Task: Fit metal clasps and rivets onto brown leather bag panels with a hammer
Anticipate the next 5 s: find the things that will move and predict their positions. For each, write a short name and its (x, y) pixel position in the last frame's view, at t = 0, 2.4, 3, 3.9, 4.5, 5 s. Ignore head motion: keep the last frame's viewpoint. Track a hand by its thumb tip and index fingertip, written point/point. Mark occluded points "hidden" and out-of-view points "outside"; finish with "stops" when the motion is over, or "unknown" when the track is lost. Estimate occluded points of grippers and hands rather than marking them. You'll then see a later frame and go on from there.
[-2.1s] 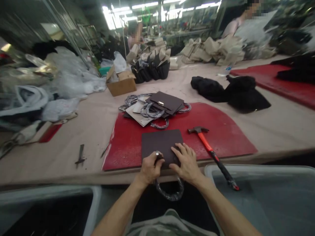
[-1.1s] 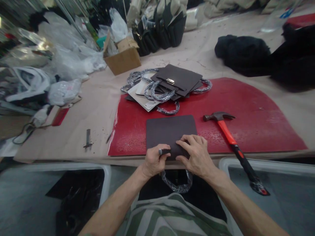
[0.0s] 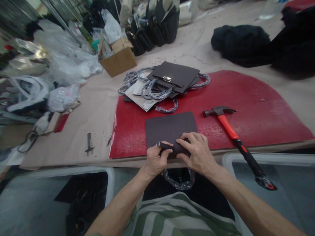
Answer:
claw hammer with orange and black handle: (236, 140) hidden (225, 132) (225, 134) stops
flat dark metal punch: (163, 146) (173, 145) (173, 143) (104, 130) (99, 136) (98, 139)
slim metal punch: (110, 140) (110, 140) (110, 140) hidden hidden (102, 134)
left hand: (170, 148)/(172, 146) (174, 149)/(176, 146) (174, 148)/(175, 146) (108, 135)/(108, 139) (110, 136)/(110, 137) (105, 133)/(104, 136)

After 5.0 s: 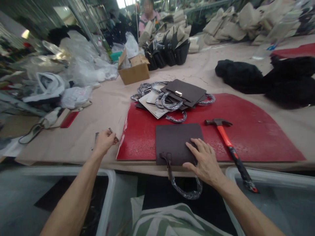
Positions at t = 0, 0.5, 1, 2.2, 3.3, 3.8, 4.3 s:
claw hammer with orange and black handle: (230, 148) (230, 148) (230, 148) (234, 149) (236, 170) hidden hidden
slim metal punch: (113, 135) (170, 143) (179, 148) (180, 148) (181, 153) (184, 151) (182, 154)
left hand: (116, 134)/(115, 137) (173, 144)/(170, 144) (177, 149)/(178, 149) (180, 150)/(182, 152) (181, 153)/(184, 155) stops
right hand: (185, 161)/(187, 144) (185, 161)/(187, 144) (185, 161)/(188, 145) (219, 147)/(224, 142) (226, 151)/(228, 157) unknown

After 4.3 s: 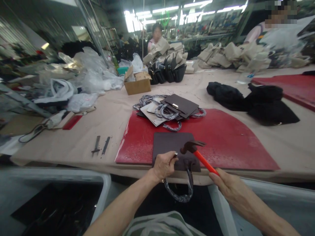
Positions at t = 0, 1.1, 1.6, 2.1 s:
slim metal punch: (175, 157) (141, 140) stops
left hand: (175, 158)/(177, 160) (139, 140)/(141, 141) unknown

